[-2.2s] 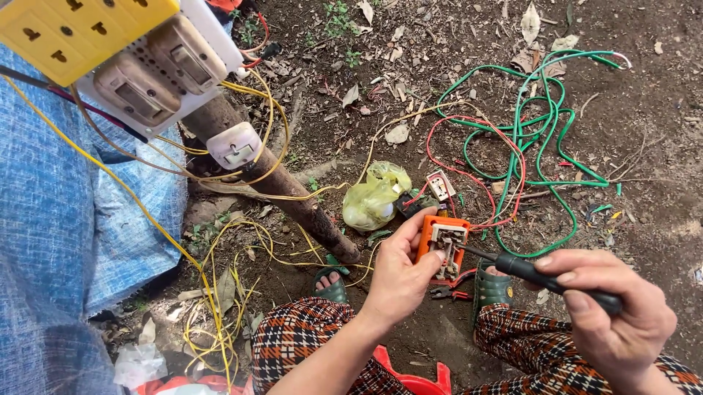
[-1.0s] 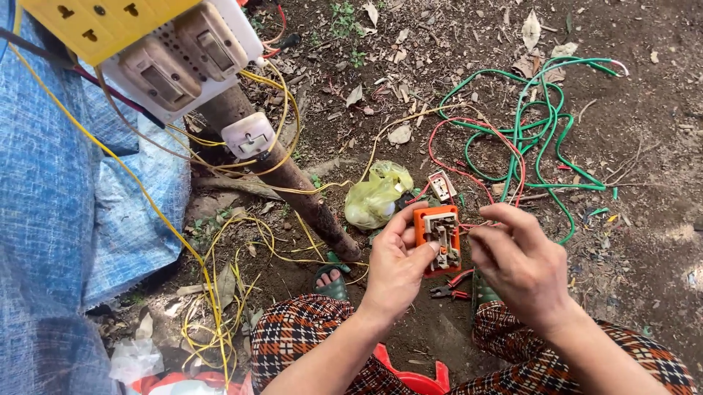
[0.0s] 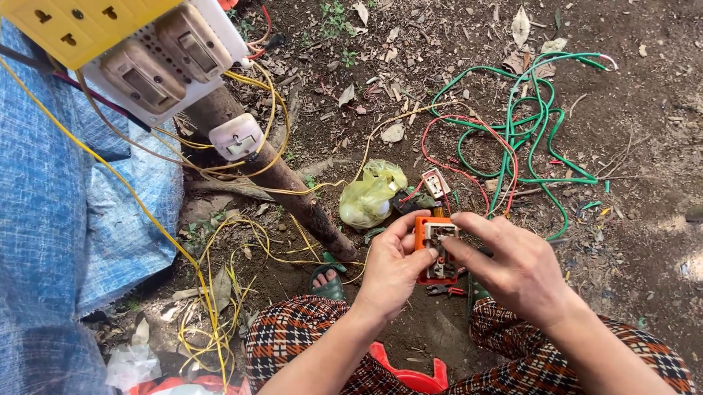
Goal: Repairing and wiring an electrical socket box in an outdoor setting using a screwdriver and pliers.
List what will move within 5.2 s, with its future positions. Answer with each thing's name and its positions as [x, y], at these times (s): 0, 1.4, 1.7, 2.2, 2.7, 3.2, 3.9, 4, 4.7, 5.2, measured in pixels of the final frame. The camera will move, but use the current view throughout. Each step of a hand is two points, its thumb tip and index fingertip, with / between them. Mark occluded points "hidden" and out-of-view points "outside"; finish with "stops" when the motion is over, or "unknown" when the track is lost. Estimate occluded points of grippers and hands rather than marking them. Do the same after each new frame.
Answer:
orange socket box: [437, 249] [437, 234] [437, 235] [444, 242] [442, 249] [439, 247] [438, 249] [436, 249] [427, 241] [418, 242]
black-handled screwdriver: hidden hidden hidden hidden hidden hidden [533, 258] [573, 274] [532, 265] [515, 269]
short red wire: hidden [464, 225] hidden hidden hidden hidden hidden hidden hidden [445, 243]
left hand: [431, 257]/[430, 214] [435, 253]/[427, 206] [437, 255]/[430, 206] [438, 259]/[437, 211] [440, 258]/[431, 211] [444, 259]/[433, 211] [441, 256]/[432, 209] [439, 254]/[431, 208] [429, 247]/[417, 198] [427, 241]/[409, 197]
right hand: [466, 248]/[450, 239] [460, 245]/[461, 237] [469, 238]/[452, 232] [469, 239]/[466, 240] [465, 254]/[468, 235] [461, 258]/[462, 248] [510, 246]/[530, 208] [618, 224]/[622, 200] [533, 277]/[546, 254] [513, 285]/[525, 270]

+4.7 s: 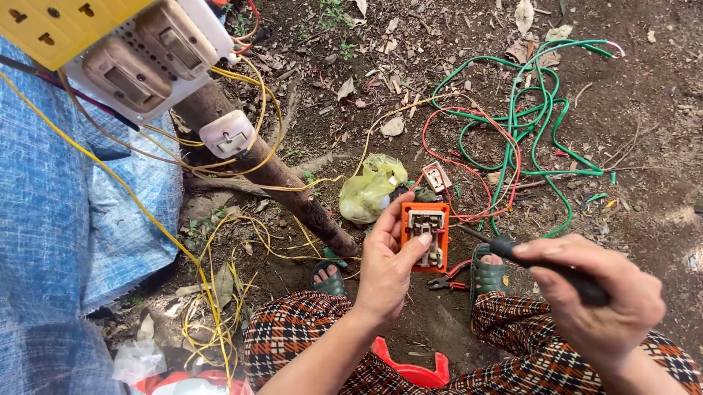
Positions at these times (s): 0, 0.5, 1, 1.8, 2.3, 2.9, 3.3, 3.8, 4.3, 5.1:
orange socket box: [424, 237] [414, 238] [416, 230] [416, 237] [422, 246] [423, 257] [427, 258] [443, 252] [439, 241] [445, 225]
black-handled screwdriver: [529, 260] [513, 264] [517, 245] [515, 249] [483, 279] [474, 267] [473, 258] [501, 250] [498, 280] [491, 273]
short red wire: hidden [441, 239] [441, 240] [441, 242] [451, 251] hidden hidden hidden hidden hidden
left hand: [425, 243]/[413, 194] [423, 237]/[405, 192] [421, 235]/[403, 188] [422, 241]/[410, 194] [421, 246]/[419, 202] [417, 258]/[426, 205] [437, 265]/[432, 208] [446, 285]/[440, 207] [443, 270]/[427, 201] [404, 233]/[409, 188]
right hand: [530, 273]/[544, 249] [510, 281]/[522, 266] [526, 269]/[535, 252] [521, 272]/[529, 256] [478, 252]/[466, 241] [448, 265]/[442, 255] [450, 256]/[441, 248] [476, 244]/[463, 225] [478, 229]/[462, 214] [481, 232]/[460, 218]

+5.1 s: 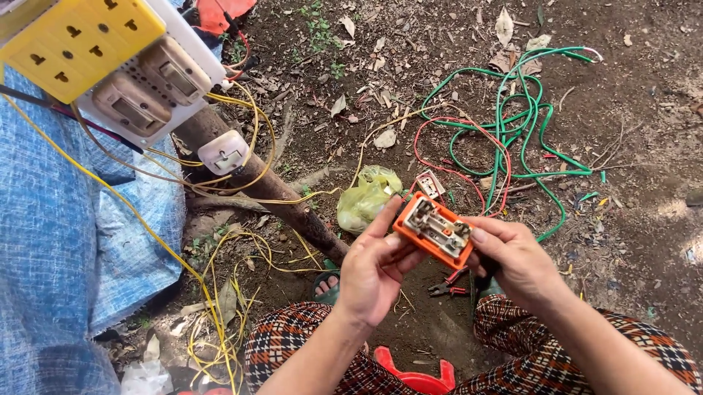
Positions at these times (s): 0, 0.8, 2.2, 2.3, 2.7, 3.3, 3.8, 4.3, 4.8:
orange socket box: [436, 230] [427, 224] [447, 228] [448, 232] [447, 241] [445, 239] [440, 232] [440, 237] [428, 243]
black-handled screwdriver: [484, 274] [468, 257] [479, 254] [475, 255] [472, 265] [459, 263] hidden hidden hidden
left hand: [396, 239]/[399, 196] [404, 235]/[396, 204] [427, 243]/[433, 219] [424, 245]/[434, 228] [425, 255]/[429, 250] [423, 256]/[430, 248] [416, 256]/[417, 246] [418, 254]/[418, 250] [407, 252]/[409, 251]
right hand: [472, 235]/[451, 222] [433, 249]/[428, 230] [444, 249]/[474, 207] [444, 257]/[453, 223] [441, 266]/[441, 249] [445, 270]/[440, 254] [445, 250]/[436, 234] [449, 252]/[433, 236] [440, 267]/[425, 239]

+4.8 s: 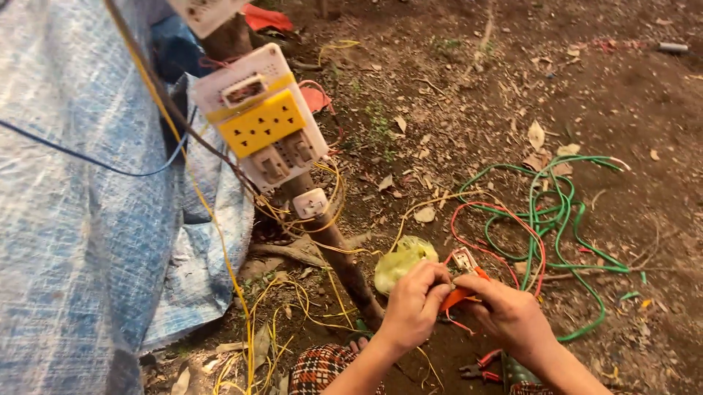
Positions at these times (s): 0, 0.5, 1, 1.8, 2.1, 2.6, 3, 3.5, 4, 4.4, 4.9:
orange socket box: [464, 285] [454, 278] [460, 277] [469, 285] [470, 277] [472, 280] [475, 275] [476, 272] [481, 270] [484, 271] [495, 281]
black-handled screwdriver: hidden hidden hidden [493, 311] [496, 315] [568, 308] [567, 309] [567, 310] [507, 351] hidden hidden
short red wire: [459, 325] [468, 325] [476, 326] [470, 324] [464, 311] hidden hidden hidden hidden hidden hidden
left hand: [446, 288]/[448, 287] [430, 273]/[438, 274] [452, 280]/[454, 266] [456, 293]/[462, 287] [455, 290]/[461, 288] [466, 302]/[470, 293] [473, 298]/[475, 291] [468, 289]/[473, 284] [480, 291]/[479, 286] [483, 296]/[482, 288] [488, 306]/[493, 296]
right hand: [472, 312]/[461, 283] [457, 299]/[457, 289] [461, 299]/[466, 304] [464, 308]/[469, 307] [470, 307]/[471, 297] [486, 309]/[478, 292] [482, 312]/[479, 317] [488, 305]/[482, 286] [489, 303]/[493, 317] [493, 319]/[486, 293] [502, 306]/[498, 308]

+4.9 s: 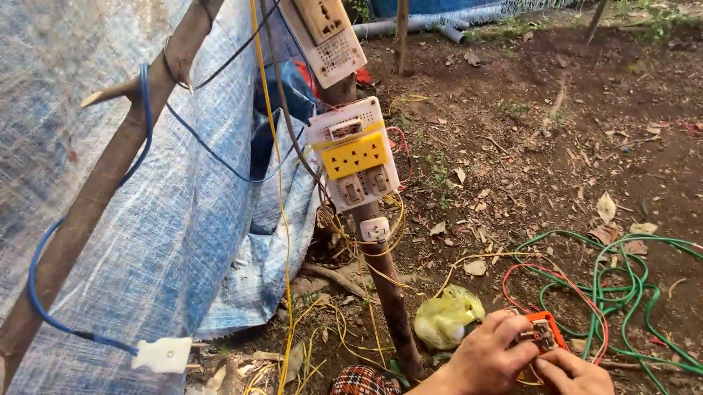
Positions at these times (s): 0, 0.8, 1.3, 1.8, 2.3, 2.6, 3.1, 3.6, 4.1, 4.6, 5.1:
orange socket box: [540, 335] [534, 348] [546, 334] [556, 331] [556, 337] [539, 338] [522, 323] [526, 307] [534, 303] [543, 316] [548, 325]
short red wire: hidden hidden hidden hidden hidden outside [525, 380] [527, 355] [533, 347] hidden hidden
left hand: [533, 354]/[539, 344] [527, 362]/[530, 357] [542, 349]/[539, 353] [555, 347]/[551, 345] [539, 352]/[540, 351] [529, 350]/[526, 349] [516, 337]/[512, 341] [528, 337]/[523, 338] [525, 366]/[522, 358] [535, 380]/[526, 341] [542, 347]/[539, 299]
right hand: [543, 365]/[539, 367] [543, 377]/[534, 357] [551, 364]/[545, 362] [563, 358]/[553, 359] [548, 368]/[550, 358] [530, 375]/[537, 347] [535, 361]/[536, 334] [537, 341]/[531, 328] [532, 370]/[528, 359] [534, 381]/[529, 376] [563, 353]/[557, 347]

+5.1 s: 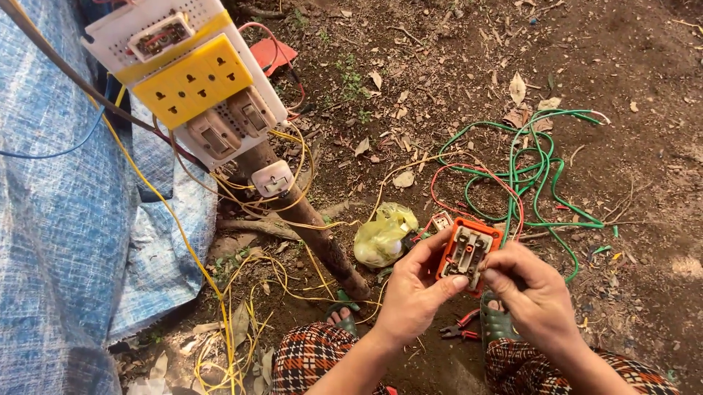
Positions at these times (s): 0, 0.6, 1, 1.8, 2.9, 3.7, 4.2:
orange socket box: [468, 255] [461, 260] [461, 254] [457, 248] [454, 253] [452, 259] [459, 271]
left hand: [461, 284]/[455, 230] [448, 278]/[453, 233] [446, 273]/[447, 228] [445, 272]/[442, 224] [444, 275]/[443, 228] [441, 279]/[443, 236] [441, 284]/[453, 250]
right hand: [485, 277]/[479, 273] [470, 297]/[466, 295] [475, 293]/[471, 289] [476, 283]/[478, 276] [464, 285]/[468, 278] [474, 291]/[467, 276] [475, 302]/[467, 285]

